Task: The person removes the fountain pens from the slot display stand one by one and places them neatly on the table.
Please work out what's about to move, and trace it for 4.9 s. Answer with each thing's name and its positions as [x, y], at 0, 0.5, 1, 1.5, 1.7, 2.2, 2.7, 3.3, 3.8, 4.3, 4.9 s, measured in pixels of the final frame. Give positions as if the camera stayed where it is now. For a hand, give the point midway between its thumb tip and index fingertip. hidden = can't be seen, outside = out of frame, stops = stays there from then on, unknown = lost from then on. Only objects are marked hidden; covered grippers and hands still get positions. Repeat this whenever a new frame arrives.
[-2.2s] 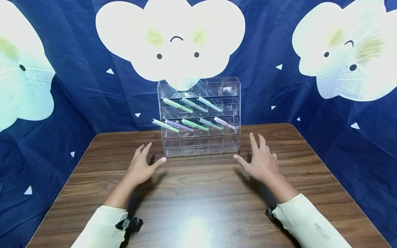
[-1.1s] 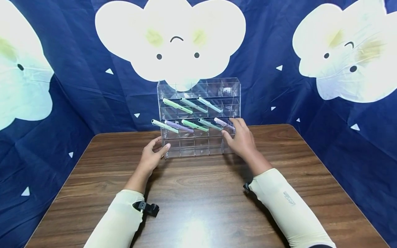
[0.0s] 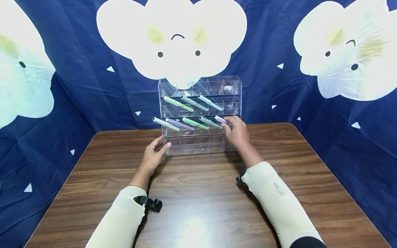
pale pink fountain pen: [225, 122] [226, 121] [226, 118] [224, 117] [222, 121] [217, 134] [205, 148] [191, 163] [185, 170] [181, 176] [179, 178]
right hand: [218, 121] [220, 120] [218, 117] [216, 118] [214, 122] [213, 124] [198, 139] [181, 152] [176, 158] [171, 164] [170, 168]

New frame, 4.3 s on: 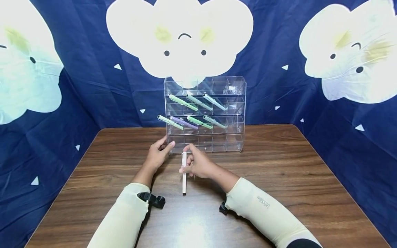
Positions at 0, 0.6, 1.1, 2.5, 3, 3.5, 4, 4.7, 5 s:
right hand: [175, 162] [174, 166] [175, 169] [177, 166] [183, 162] [189, 153] [196, 138] [206, 122] [210, 120]

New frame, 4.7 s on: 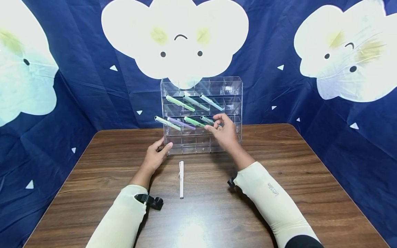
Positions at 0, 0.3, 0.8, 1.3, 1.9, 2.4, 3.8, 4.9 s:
teal fountain pen: [212, 122] [212, 122] [212, 122] [211, 122] [212, 121] [211, 119] [203, 128] [195, 156]
right hand: [204, 123] [207, 120] [205, 122] [201, 121] [203, 121] [205, 118] [195, 131] [186, 145]

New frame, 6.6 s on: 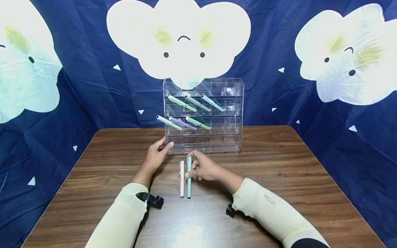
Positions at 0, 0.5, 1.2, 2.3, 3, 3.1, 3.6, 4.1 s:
right hand: [181, 167] [180, 169] [180, 168] [179, 163] [182, 150] [183, 147] [191, 129] [192, 123]

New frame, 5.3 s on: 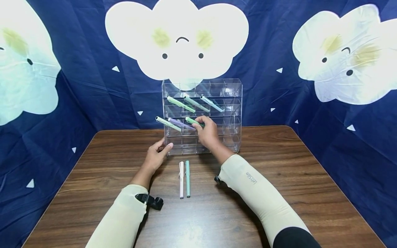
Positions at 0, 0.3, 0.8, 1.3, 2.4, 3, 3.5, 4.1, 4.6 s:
bright green fountain pen: [197, 123] [197, 123] [197, 119] [197, 112] [193, 138] [193, 154] [194, 163] [195, 172] [194, 174]
right hand: [188, 123] [189, 123] [188, 119] [188, 112] [185, 129] [185, 142] [187, 152] [187, 162] [186, 164]

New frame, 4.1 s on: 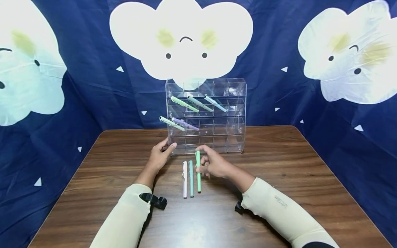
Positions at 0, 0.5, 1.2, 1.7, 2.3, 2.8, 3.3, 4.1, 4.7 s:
right hand: [191, 161] [189, 164] [190, 168] [190, 168] [190, 168] [190, 166] [191, 163] [180, 141] [180, 124]

